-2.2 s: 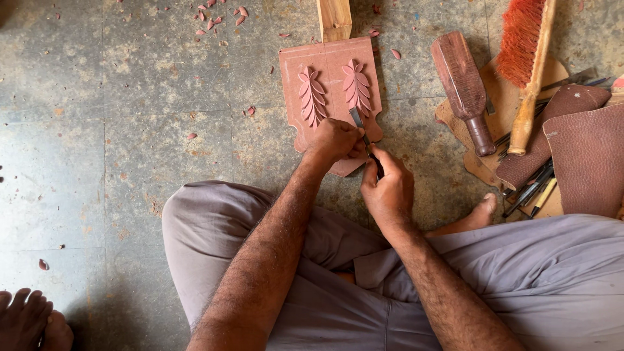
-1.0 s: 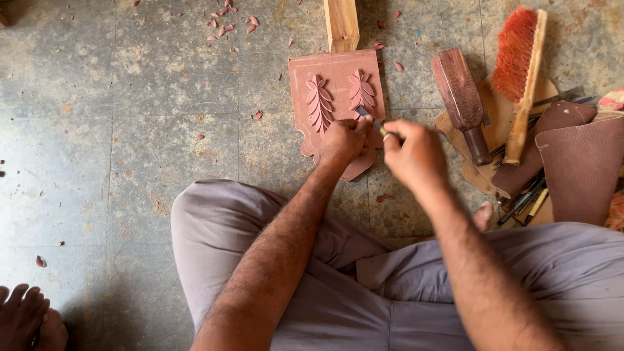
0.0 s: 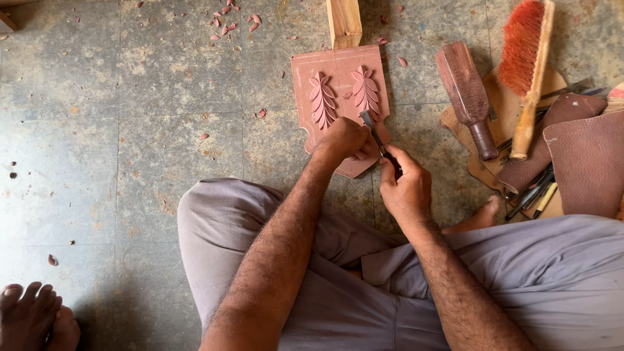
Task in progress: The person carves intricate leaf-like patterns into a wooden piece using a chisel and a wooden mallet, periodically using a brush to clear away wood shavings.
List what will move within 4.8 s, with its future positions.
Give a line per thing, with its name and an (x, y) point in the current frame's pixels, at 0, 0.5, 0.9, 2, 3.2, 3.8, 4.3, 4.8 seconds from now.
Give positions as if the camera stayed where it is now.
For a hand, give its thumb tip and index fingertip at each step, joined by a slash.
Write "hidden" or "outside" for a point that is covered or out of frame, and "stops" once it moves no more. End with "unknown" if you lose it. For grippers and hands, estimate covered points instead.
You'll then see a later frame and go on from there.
small chisel with dark handle and brass ferrule: (381, 147) (375, 143) (377, 146) (376, 133) (395, 140) (380, 144) (382, 143) (381, 138)
left hand: (368, 124)/(363, 138) (370, 128)/(369, 140) (371, 129)/(368, 141) (371, 121)/(369, 133) (358, 118)/(366, 113) (374, 132)/(368, 144) (375, 125)/(372, 137) (375, 125)/(372, 137)
right hand: (386, 160)/(387, 146) (381, 154)/(383, 142) (381, 161)/(384, 150) (383, 146)/(386, 134) (398, 152)/(401, 141) (388, 156)/(389, 145) (391, 156)/(391, 145) (388, 146)/(391, 133)

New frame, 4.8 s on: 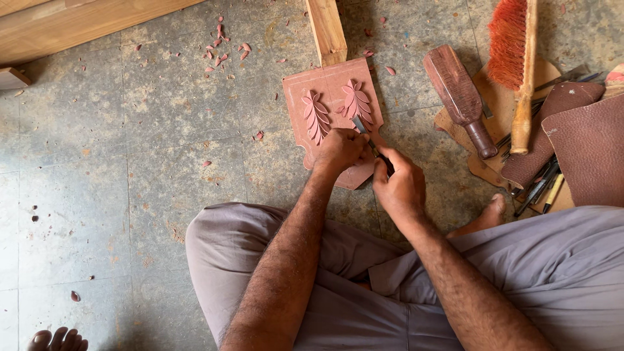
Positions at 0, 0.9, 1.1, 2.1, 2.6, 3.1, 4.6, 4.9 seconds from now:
small chisel with dark handle and brass ferrule: (374, 150) (374, 158) (372, 157) (372, 157) (373, 155) (378, 147) (399, 155) (387, 150)
left hand: (368, 137)/(367, 148) (362, 137)/(359, 148) (367, 142)/(365, 152) (367, 143)/(365, 150) (367, 139)/(365, 149) (371, 132)/(365, 144) (360, 136)/(359, 115) (371, 132)/(363, 144)
right hand: (379, 159)/(381, 145) (379, 172)/(381, 155) (377, 173)/(379, 158) (377, 172)/(380, 157) (379, 169)/(381, 154) (383, 159)/(384, 143) (405, 165)/(404, 152) (392, 161)/(392, 148)

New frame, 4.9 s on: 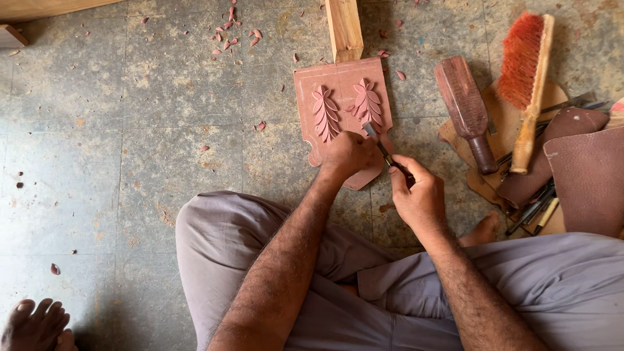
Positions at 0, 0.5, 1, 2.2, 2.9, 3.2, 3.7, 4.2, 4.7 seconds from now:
small chisel with dark handle and brass ferrule: (388, 158) (385, 153) (386, 154) (409, 139) (416, 139) (419, 138) (396, 146) (400, 157) (384, 167)
left hand: (373, 137)/(363, 149) (381, 143)/(379, 154) (380, 143)/(377, 154) (359, 132)/(360, 126) (359, 137)/(369, 119) (363, 166)/(372, 158) (365, 158)/(369, 128) (356, 147)/(362, 145) (377, 157)/(374, 167)
right hand: (393, 169)/(394, 157) (392, 164)/(392, 152) (393, 164)/(394, 153) (411, 148)/(414, 136) (409, 149)/(410, 149) (411, 152)/(413, 151) (392, 161)/(392, 161) (398, 171)/(403, 171) (390, 182)/(391, 164)

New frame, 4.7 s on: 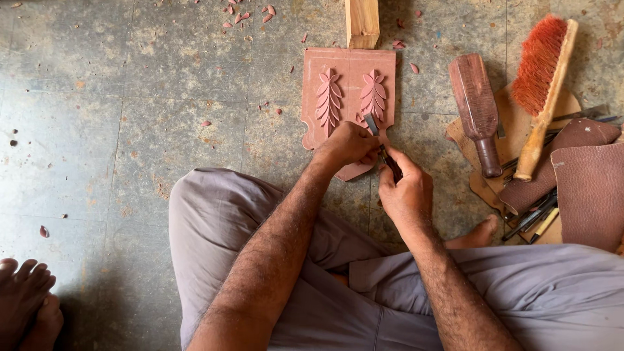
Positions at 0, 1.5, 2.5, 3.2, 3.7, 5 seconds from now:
small chisel with dark handle and brass ferrule: (382, 151) (382, 150) (382, 148) (384, 144) (392, 132) (407, 147)
left hand: (377, 141)/(372, 152) (377, 133)/(374, 141) (376, 132)/(374, 139) (377, 128)/(373, 139) (382, 120)/(368, 137) (374, 135)/(371, 112)
right hand: (387, 166)/(390, 147) (383, 165)/(388, 148) (386, 161)/(389, 147) (388, 156)/(392, 143) (399, 141)/(398, 131) (409, 158)/(413, 146)

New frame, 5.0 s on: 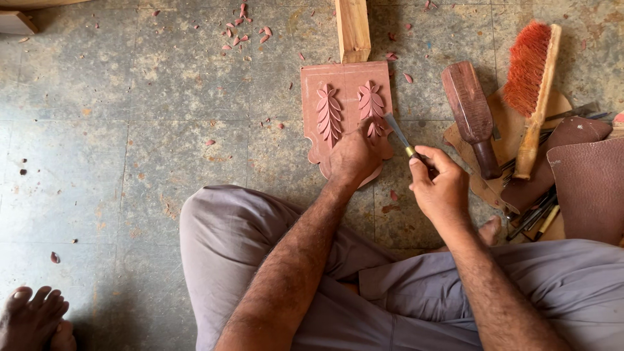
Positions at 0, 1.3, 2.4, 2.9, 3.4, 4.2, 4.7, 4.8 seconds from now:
small chisel with dark handle and brass ferrule: (409, 151) (397, 148) (390, 148) (392, 150) (398, 145) (407, 105) (426, 103) (423, 130)
left hand: (375, 141)/(371, 118) (389, 136)/(384, 148) (382, 132)/(382, 143) (382, 134)/(383, 142) (385, 128)/(382, 139) (390, 110)/(375, 151) (381, 129)/(375, 117) (375, 129)/(373, 111)
right hand: (412, 161)/(415, 149) (403, 159)/(402, 147) (395, 160)/(400, 146) (398, 161)/(402, 147) (404, 154)/(405, 141) (417, 105)/(415, 100) (429, 116)/(430, 102) (425, 142)/(426, 128)

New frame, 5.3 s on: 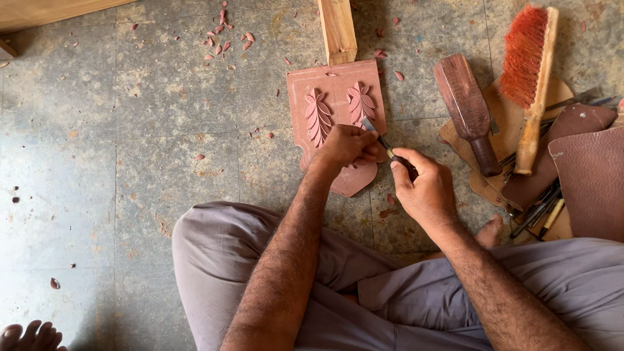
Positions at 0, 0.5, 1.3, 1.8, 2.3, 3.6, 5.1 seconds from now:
small chisel with dark handle and brass ferrule: (390, 153) (392, 151) (396, 132) (393, 110) (398, 130) (393, 100) (402, 146)
left hand: (374, 134)/(371, 148) (378, 134)/(374, 145) (376, 125)/(375, 140) (373, 116)/(369, 141) (380, 122)/(374, 139) (373, 111)/(371, 146) (387, 134)/(388, 146)
right hand: (394, 162)/(396, 149) (398, 159)/(399, 149) (406, 138)/(403, 130) (404, 112)/(403, 106) (405, 137)/(407, 131) (400, 102)/(401, 95) (409, 152)/(408, 145)

